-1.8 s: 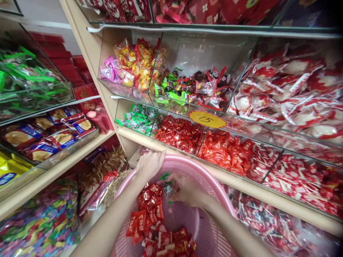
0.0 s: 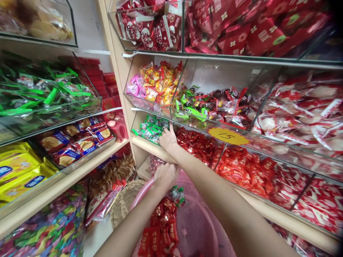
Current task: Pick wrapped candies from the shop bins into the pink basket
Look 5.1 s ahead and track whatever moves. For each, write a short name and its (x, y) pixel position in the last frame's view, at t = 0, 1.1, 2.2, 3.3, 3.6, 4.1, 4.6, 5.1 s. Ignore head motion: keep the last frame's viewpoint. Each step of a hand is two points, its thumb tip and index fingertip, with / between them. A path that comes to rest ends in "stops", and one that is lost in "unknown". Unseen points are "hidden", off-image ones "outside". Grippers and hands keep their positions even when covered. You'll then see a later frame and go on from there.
pink plastic basket: (182, 221) (195, 233) (193, 231) (194, 234) (194, 232) (188, 217) (185, 214) (185, 227)
green and clear wrapped candy: hidden (187, 173) (190, 174) (193, 174) (193, 173) (157, 145) (158, 141) (173, 196)
right hand: (161, 139)/(162, 142) (197, 177)/(195, 172) (194, 184)/(197, 174) (194, 184)/(196, 166) (193, 183)/(196, 166) (154, 148)/(160, 142) (161, 146)/(160, 142) (177, 198)/(179, 200)

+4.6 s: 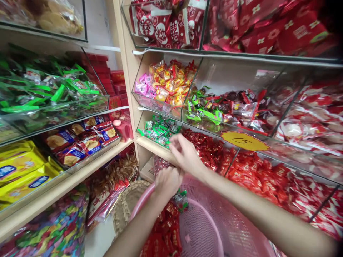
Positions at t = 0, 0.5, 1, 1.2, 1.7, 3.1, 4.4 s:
pink plastic basket: (196, 221) (196, 235) (197, 235) (192, 226) (191, 217) (200, 219) (201, 234)
green and clear wrapped candy: (168, 142) (181, 201) (181, 197) hidden hidden hidden hidden
green and clear wrapped candy: hidden hidden hidden hidden hidden (179, 146) (197, 174)
right hand: (171, 148)/(169, 144) (185, 203)/(188, 205) (183, 198)/(189, 202) (186, 192)/(191, 193) (168, 138)/(167, 140) (184, 146)/(186, 146) (202, 180)/(196, 165)

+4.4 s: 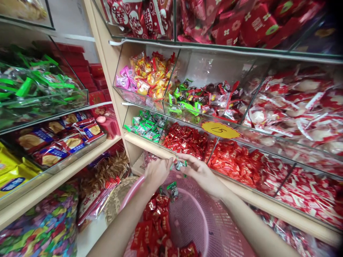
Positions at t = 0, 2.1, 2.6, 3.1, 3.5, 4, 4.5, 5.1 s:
pink plastic basket: (183, 218) (179, 212) (179, 207) (171, 207) (180, 208) (181, 213) (182, 216) (182, 219)
green and clear wrapped candy: (180, 165) (167, 188) hidden hidden hidden hidden hidden hidden
green and clear wrapped candy: hidden hidden hidden hidden (154, 138) (174, 157) (177, 159) (175, 167)

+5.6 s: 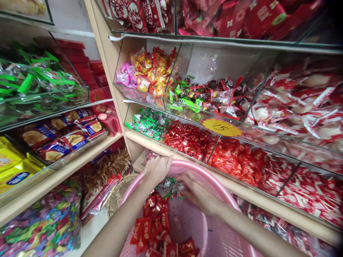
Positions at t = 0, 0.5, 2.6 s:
pink plastic basket: (182, 214) (182, 211) (222, 248)
left hand: (171, 157)/(166, 165) (172, 158)/(168, 163) (233, 194)/(214, 186)
right hand: (186, 191)/(177, 183) (191, 187)/(176, 181) (237, 212)/(242, 212)

